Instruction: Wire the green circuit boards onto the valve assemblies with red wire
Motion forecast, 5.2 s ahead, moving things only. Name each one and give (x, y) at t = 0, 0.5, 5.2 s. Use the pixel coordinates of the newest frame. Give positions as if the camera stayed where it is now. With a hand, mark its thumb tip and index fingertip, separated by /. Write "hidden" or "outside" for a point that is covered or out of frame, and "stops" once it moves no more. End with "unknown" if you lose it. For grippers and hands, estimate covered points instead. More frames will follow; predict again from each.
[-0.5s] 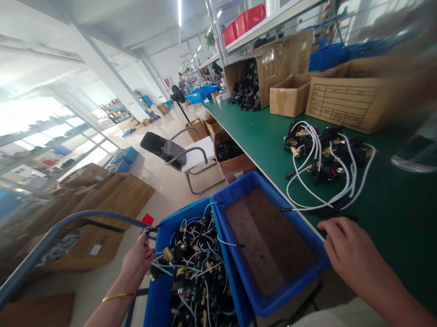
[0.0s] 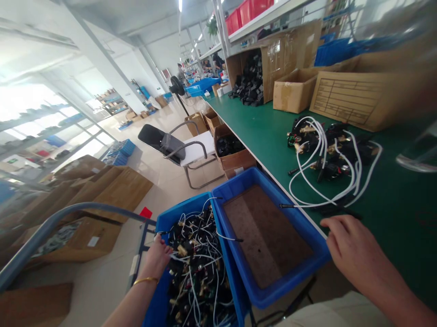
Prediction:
bunch of black valve assemblies with white cables: hidden (192, 247) (325, 142)
right hand: (330, 232)/(321, 226) (255, 274)/(245, 273) unknown

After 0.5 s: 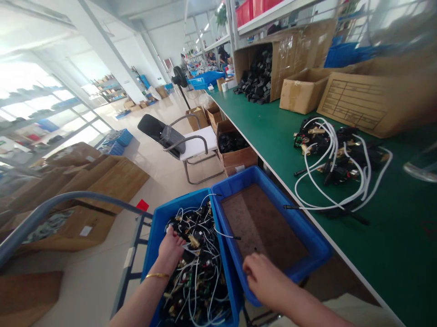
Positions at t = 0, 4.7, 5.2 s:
bunch of black valve assemblies with white cables: (190, 243) (332, 144) (327, 143)
left hand: (174, 224)/(178, 226) (358, 127)/(357, 139) (355, 146)/(315, 148)

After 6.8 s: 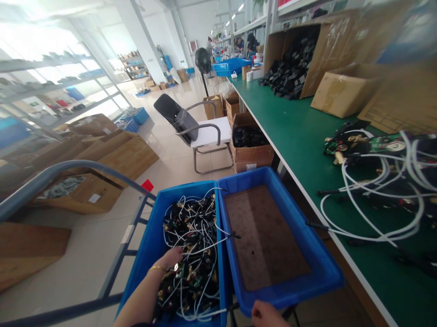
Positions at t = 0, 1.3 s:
left hand: (188, 257)/(187, 252) (188, 244)/(185, 241)

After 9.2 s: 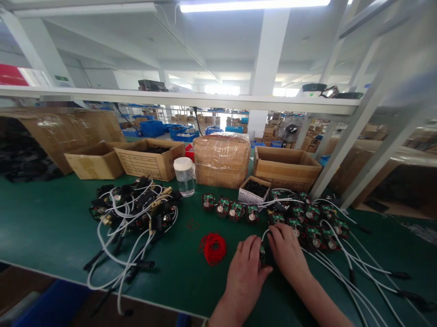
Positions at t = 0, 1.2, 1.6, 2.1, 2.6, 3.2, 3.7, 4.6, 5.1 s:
short thin red wire: hidden (204, 249) (210, 233) (240, 221) (258, 236) (263, 264) (260, 257) (258, 242) (258, 242)
left hand: (264, 267)/(262, 239) (200, 251)/(204, 251) (208, 231)/(207, 234) (244, 219)/(237, 220) (253, 225)/(253, 234) (259, 270)/(259, 265) (253, 253)/(256, 254) (250, 242)/(252, 241) (250, 241)/(254, 244)
right hand: (271, 235)/(267, 229) (285, 257)/(279, 251) (290, 256)/(282, 249) (262, 235)/(256, 217) (260, 237)/(260, 239) (271, 267)/(270, 268) (269, 257)/(268, 260) (266, 246)/(263, 248) (267, 246)/(263, 244)

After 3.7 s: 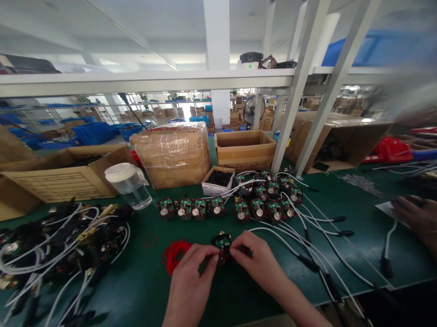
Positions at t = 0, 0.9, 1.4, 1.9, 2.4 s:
short thin red wire: (224, 255) (221, 239) (222, 238) (217, 242) (217, 243)
left hand: (214, 255)/(219, 254) (212, 243)/(216, 240) (212, 241)/(217, 243) (212, 242)/(213, 242) (210, 244)/(213, 245)
right hand: (233, 251)/(232, 255) (231, 240)/(228, 243) (232, 239)/(227, 239) (225, 240)/(220, 238) (224, 237)/(220, 239)

